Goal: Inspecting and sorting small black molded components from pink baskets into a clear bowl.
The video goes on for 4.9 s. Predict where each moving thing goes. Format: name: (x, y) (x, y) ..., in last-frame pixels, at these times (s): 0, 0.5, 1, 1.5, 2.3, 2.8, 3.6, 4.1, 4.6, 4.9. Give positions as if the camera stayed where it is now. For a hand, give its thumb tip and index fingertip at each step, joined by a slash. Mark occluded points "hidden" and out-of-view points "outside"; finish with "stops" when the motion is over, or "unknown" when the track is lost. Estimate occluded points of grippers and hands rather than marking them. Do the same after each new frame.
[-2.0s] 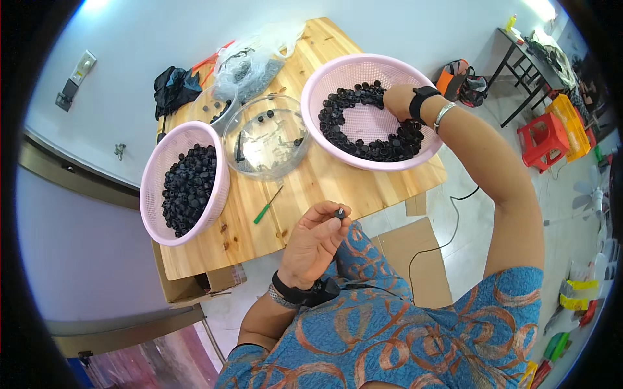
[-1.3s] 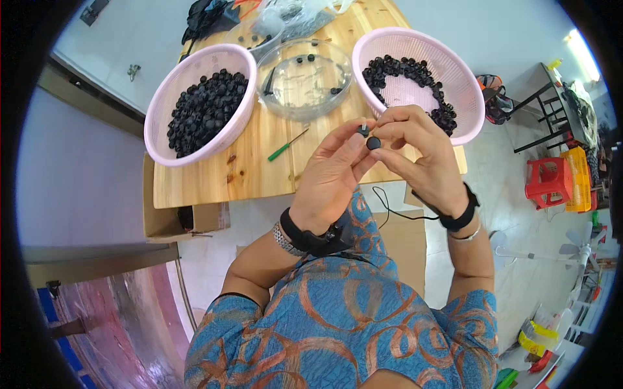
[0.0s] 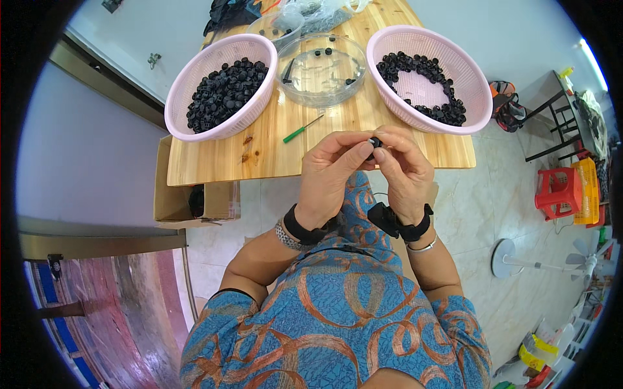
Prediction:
small black plastic plunger with spring: (376, 143) (401, 143) (414, 148) (379, 148) (366, 151) (372, 152) (376, 154) (375, 157) (373, 164) (375, 176)
round black plastic housing: (371, 154) (361, 150) (355, 141) (348, 137) (356, 148) (359, 148) (366, 150) (372, 156) (371, 164) (373, 175)
left hand: (364, 146)/(368, 135) (351, 145)/(356, 139) (346, 148)/(353, 129) (336, 146)/(345, 126) (343, 154)/(351, 134) (344, 154)/(355, 135) (352, 155)/(362, 137) (358, 161)/(365, 145) (357, 165)/(366, 153) (360, 173)/(372, 166)
right hand: (375, 157)/(379, 136) (406, 151)/(403, 135) (420, 155)/(413, 142) (382, 159)/(384, 143) (371, 162)/(376, 147) (375, 163)/(383, 148) (381, 165)/(390, 152) (381, 171)/(390, 157) (381, 178)/(389, 166) (378, 191)/(382, 170)

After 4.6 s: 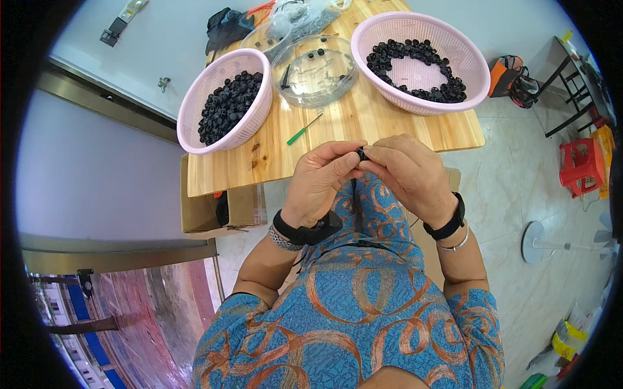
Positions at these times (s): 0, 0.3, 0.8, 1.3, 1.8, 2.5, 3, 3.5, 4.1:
small black plastic plunger with spring: (363, 154) (368, 165) (372, 180) (359, 165) (349, 159) (353, 165) (347, 167) (341, 156) (333, 146)
round black plastic housing: (361, 154) (366, 165) (371, 181) (358, 165) (349, 159) (352, 165) (346, 167) (340, 157) (333, 147)
left hand: (349, 157)/(358, 144) (354, 163)/(366, 155) (357, 177)/(370, 174) (346, 165)/(359, 157) (338, 161)/(354, 148) (345, 172)/(357, 151) (335, 174)/(352, 157) (332, 168)/(338, 144) (324, 158)/(327, 137)
right hand: (372, 166)/(376, 153) (371, 179)/(372, 158) (376, 198)/(377, 173) (361, 181)/(372, 155) (349, 177)/(372, 156) (360, 174)/(376, 163) (349, 181)/(362, 161) (346, 173)/(354, 151) (339, 160)/(340, 145)

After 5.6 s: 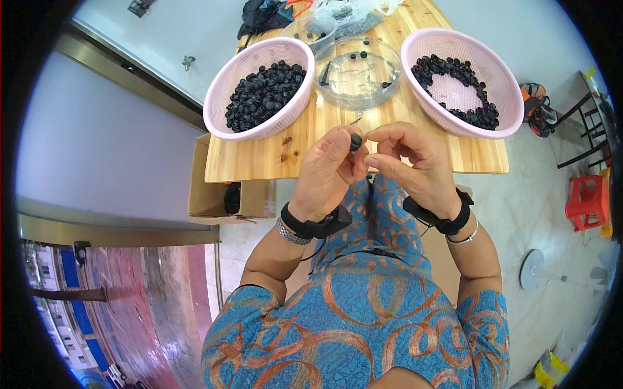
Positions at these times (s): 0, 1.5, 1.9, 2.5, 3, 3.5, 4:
small black plastic plunger: hidden hidden hidden hidden (347, 112) (334, 158) (318, 147)
left hand: (336, 129)/(358, 136) (329, 20)/(327, 22) (305, 55)/(304, 51) (322, 34)/(323, 33) (340, 119)/(350, 112) (321, 156)/(331, 141) (311, 152)/(320, 139)
right hand: (373, 161)/(372, 141) (387, 172)/(386, 161) (388, 171)/(388, 161) (395, 148)/(395, 135) (354, 123)/(347, 100) (345, 152)/(337, 135) (367, 77)/(367, 76)

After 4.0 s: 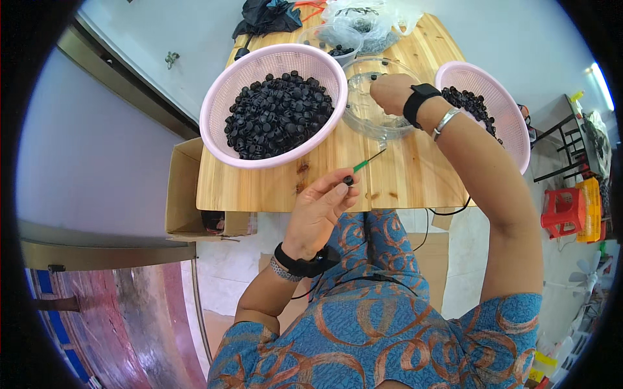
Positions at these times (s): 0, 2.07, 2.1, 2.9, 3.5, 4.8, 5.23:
small black plastic plunger: (349, 181) (364, 162) (365, 158) (408, 188) (418, 193) (416, 189) (414, 188)
tiny metal spring: hidden hidden hidden (412, 190) (424, 194) hidden hidden
left hand: (341, 187)/(349, 172) (355, 168)/(360, 154) (356, 165)/(361, 152) (400, 191)/(402, 176) (408, 197)/(411, 183) (412, 198)/(414, 180) (413, 198)/(419, 188)
right hand: (388, 102)/(388, 101) (388, 92)/(388, 95) (390, 94)/(390, 98) (420, 193)/(424, 186) (432, 200)/(427, 185) (428, 185)/(421, 177) (423, 188)/(411, 181)

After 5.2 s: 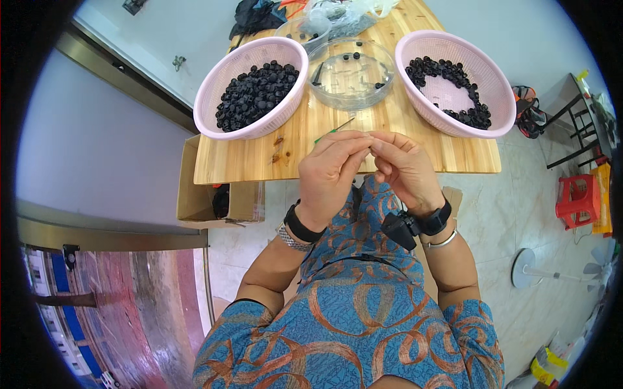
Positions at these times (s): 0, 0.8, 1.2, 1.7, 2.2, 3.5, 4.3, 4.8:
small black plastic plunger: (366, 142) (363, 141) (367, 150) (375, 153) (382, 149) (369, 149) (372, 165) (371, 212)
tiny metal spring: hidden (375, 140) (374, 151) (381, 154) (384, 149) (371, 150) (373, 162) (373, 211)
round black plastic housing: hidden hidden hidden hidden hidden (447, 91) (374, 176) (368, 222)
left hand: (365, 152)/(369, 141) (351, 146)/(355, 132) (365, 158)/(369, 141) (371, 162)/(370, 143) (378, 158)/(379, 143) (364, 153)/(369, 140) (364, 172)/(370, 157) (355, 210)/(365, 203)
right hand: (377, 143)/(367, 138) (384, 144)/(384, 137) (387, 155)/(385, 146) (389, 161)/(391, 152) (411, 156)/(408, 146) (455, 94)/(456, 94) (381, 179)/(386, 173) (382, 216)/(375, 203)

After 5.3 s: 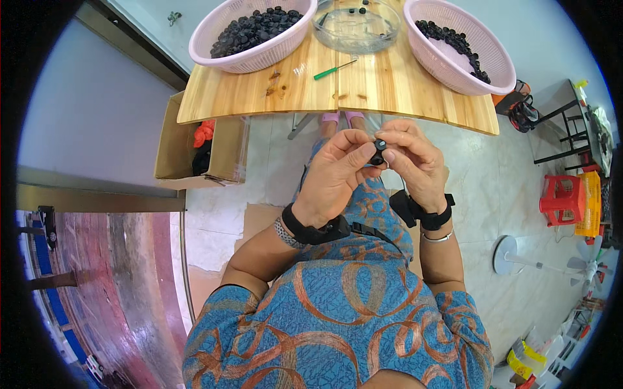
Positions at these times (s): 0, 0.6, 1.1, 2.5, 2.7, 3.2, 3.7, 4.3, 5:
small black plastic plunger: (380, 145) (399, 154) (419, 145) (409, 144) (403, 143) (401, 142) (398, 142) (396, 145) (397, 148)
tiny metal spring: (382, 144) (400, 153) (419, 145) (404, 143) (398, 141) (397, 140) hidden hidden hidden
round black plastic housing: (376, 159) (392, 165) (375, 147) (397, 139) (393, 140) (390, 139) (390, 141) (393, 143) (394, 147)
left hand: (365, 147)/(369, 141) (382, 155)/(386, 148) (366, 136)/(374, 133) (386, 140)/(393, 125) (380, 140)/(389, 128) (381, 141)/(385, 126) (381, 144)/(381, 131) (381, 149)/(380, 139) (380, 149)/(382, 145)
right hand: (386, 156)/(381, 138) (398, 163)/(398, 145) (417, 153)/(420, 136) (407, 153)/(413, 137) (403, 152)/(410, 137) (400, 151)/(408, 138) (400, 151)/(408, 140) (402, 155)/(410, 143) (402, 161)/(411, 152)

